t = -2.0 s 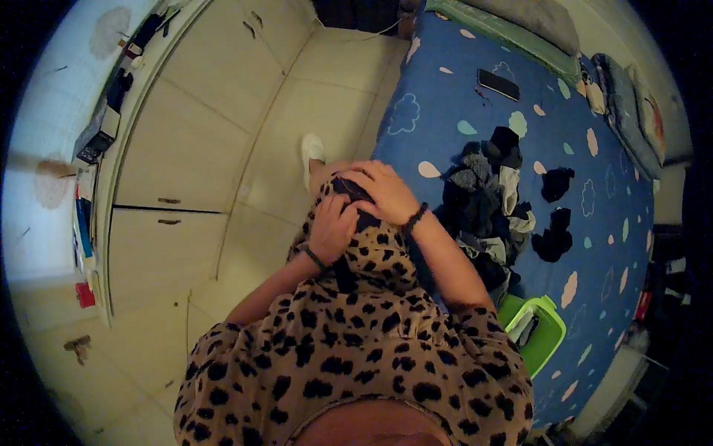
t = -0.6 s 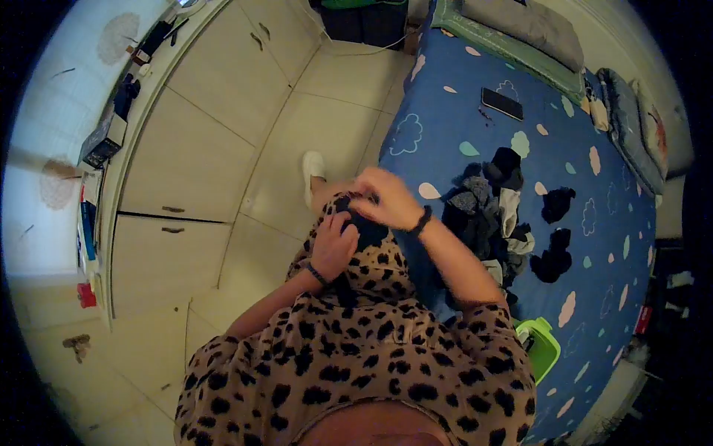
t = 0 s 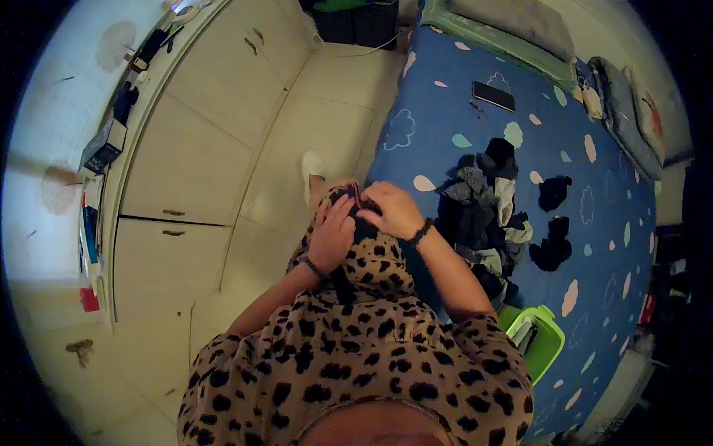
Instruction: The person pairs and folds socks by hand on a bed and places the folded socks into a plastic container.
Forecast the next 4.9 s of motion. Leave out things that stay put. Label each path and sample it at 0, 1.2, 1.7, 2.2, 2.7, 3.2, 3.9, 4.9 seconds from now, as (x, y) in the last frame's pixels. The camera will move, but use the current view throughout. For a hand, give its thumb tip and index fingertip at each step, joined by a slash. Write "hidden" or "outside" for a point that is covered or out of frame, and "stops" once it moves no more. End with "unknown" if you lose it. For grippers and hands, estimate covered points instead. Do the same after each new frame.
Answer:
dark navy sock pair: (359, 214) (362, 218) (356, 218) (348, 202) (359, 211) (487, 336) hidden hidden
grey-green sock with dark patches: (486, 260) (486, 260) (486, 260) (486, 260) (486, 260) (486, 260) (486, 260) (442, 240)
left hand: (351, 229)/(349, 225) (348, 229)/(348, 219) (347, 225)/(346, 217) (336, 203)/(337, 202) (354, 215)/(363, 215) (479, 343)/(504, 331) (442, 348)/(450, 348) (431, 236)/(428, 232)
right hand: (367, 206)/(370, 200) (368, 198)/(370, 202) (370, 234)/(364, 221) (360, 220)/(349, 202) (371, 231)/(379, 218) (478, 345)/(484, 331) (474, 384)/(476, 386) (435, 268)/(450, 260)

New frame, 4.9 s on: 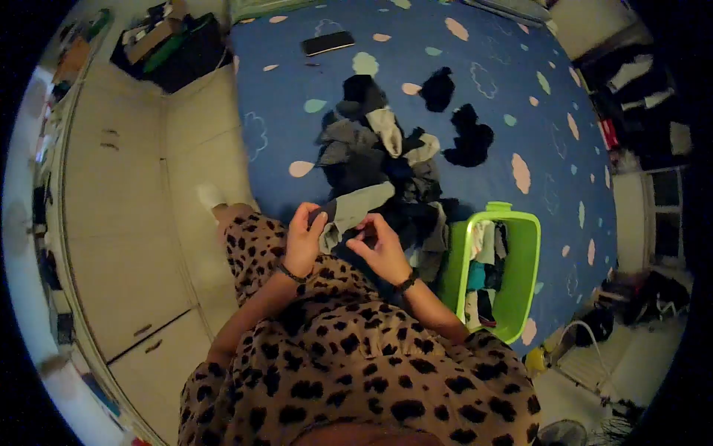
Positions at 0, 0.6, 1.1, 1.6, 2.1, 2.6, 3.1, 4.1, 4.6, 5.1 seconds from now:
grey-green sock with dark patches: (350, 209) (257, 261) (275, 256) (277, 243) (276, 263) (266, 260) (281, 258) (267, 249) (270, 258) (316, 215)
left hand: (327, 217)/(323, 215) (247, 276)/(244, 268) (244, 251)/(244, 249) (280, 272)/(273, 272) (283, 300)/(273, 291) (245, 275)/(254, 256) (253, 256)/(255, 253) (257, 251)/(261, 243) (256, 241)/(266, 235) (292, 197)/(294, 199)
right hand: (351, 244)/(362, 227) (299, 269)/(292, 260) (312, 277)/(301, 270) (304, 267)/(304, 257) (284, 269)/(285, 257) (268, 263)/(275, 259) (277, 262)/(281, 257) (278, 254)/(278, 239) (279, 246)/(278, 237) (325, 203)/(329, 207)

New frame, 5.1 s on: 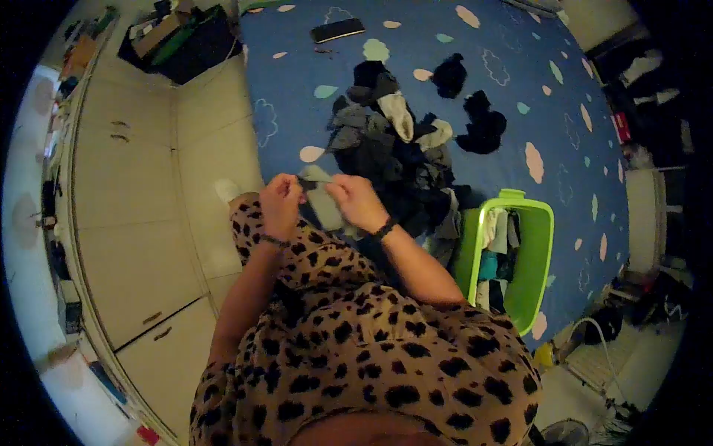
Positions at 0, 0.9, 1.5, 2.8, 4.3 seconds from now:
grey-green sock with dark patches: (321, 201) (318, 186) (329, 198) (329, 188) (339, 185)
left hand: (295, 182)/(297, 184) (306, 166)/(305, 158) (324, 183)/(323, 165) (320, 172)/(326, 168) (290, 166)/(285, 177)
right hand: (327, 187)/(332, 191) (328, 192)/(336, 191) (332, 175)/(336, 174) (333, 166)/(335, 167) (371, 188)/(368, 176)

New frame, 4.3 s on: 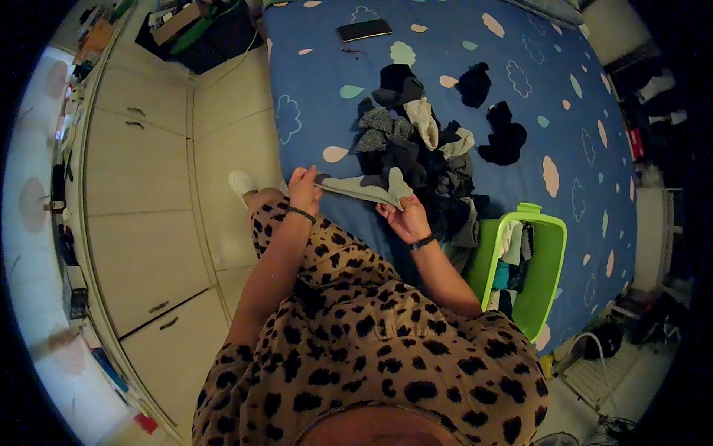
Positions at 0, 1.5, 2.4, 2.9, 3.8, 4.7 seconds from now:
grey-green sock with dark patches: (363, 187) (356, 215) (334, 209) (302, 223) (294, 229) (288, 232)
left hand: (314, 165)/(309, 176) (338, 209)/(350, 208) (328, 208)/(324, 202) (290, 219)/(288, 219) (283, 237)/(274, 246) (282, 248)/(270, 243)
right hand: (394, 193)/(392, 181) (364, 214)/(370, 212) (340, 246)/(342, 240) (371, 180)/(368, 187) (318, 220)/(324, 217) (305, 248)/(302, 238)

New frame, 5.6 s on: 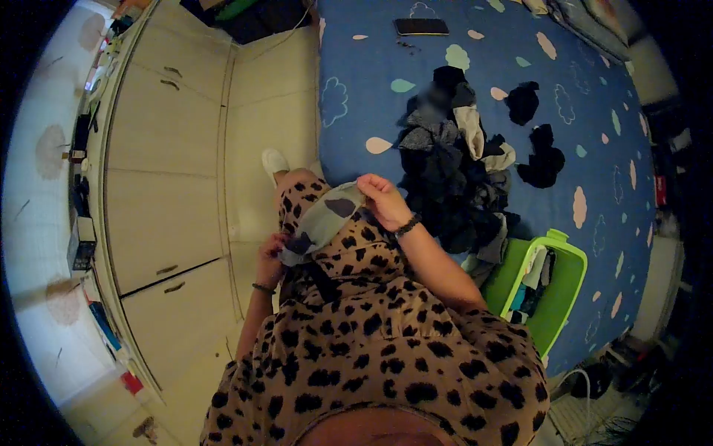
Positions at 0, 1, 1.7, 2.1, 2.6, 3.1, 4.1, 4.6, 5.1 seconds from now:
grey-green sock with dark patches: (323, 221) (333, 216) (330, 218) (336, 213) (335, 211) (336, 200) (345, 185) (359, 152) (369, 153)
grey-green sock with dark patches: (480, 263) (480, 263) (480, 263) (480, 263) (480, 263) (480, 263) (480, 263) (480, 263) (483, 206)
left hand: (287, 248)/(287, 243) (331, 205)/(329, 195) (318, 193)/(318, 178) (326, 204)/(324, 190) (324, 193)/(333, 195) (327, 187)/(325, 180) (311, 163)/(324, 171) (356, 153)/(346, 132) (365, 181)/(359, 164)
right hand: (360, 182)/(356, 185) (346, 203)/(341, 185) (345, 201)/(342, 191) (350, 186)/(349, 189) (358, 182)/(350, 180) (332, 208)/(327, 183) (350, 175)/(342, 167) (447, 201)/(459, 187) (482, 223)/(490, 214)

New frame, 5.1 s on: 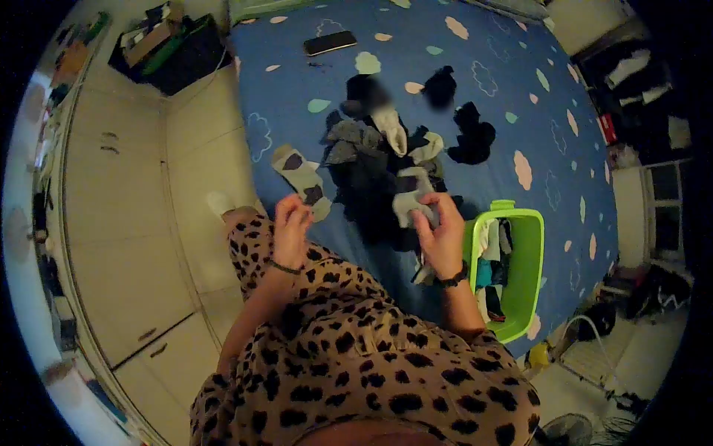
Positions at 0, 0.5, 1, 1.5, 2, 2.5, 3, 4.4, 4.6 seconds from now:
grey-green sock with dark patches: (413, 198) (328, 229) (303, 234) (328, 227) (337, 233) (326, 225) (325, 232) (317, 244) (315, 241)
left hand: (299, 205)/(291, 191) (307, 222)/(314, 207) (282, 228)/(288, 207) (300, 229)/(291, 209) (331, 253)/(326, 241) (321, 242)/(323, 242) (321, 246)/(320, 239) (297, 234)/(301, 221) (300, 242)/(305, 232)
right hand: (417, 214)/(422, 204) (337, 244)/(344, 205) (339, 255)/(340, 248) (343, 234)/(339, 229) (342, 247)/(339, 228) (335, 241)/(334, 229) (339, 236)/(338, 233) (319, 231)/(317, 225) (309, 232)/(303, 221)

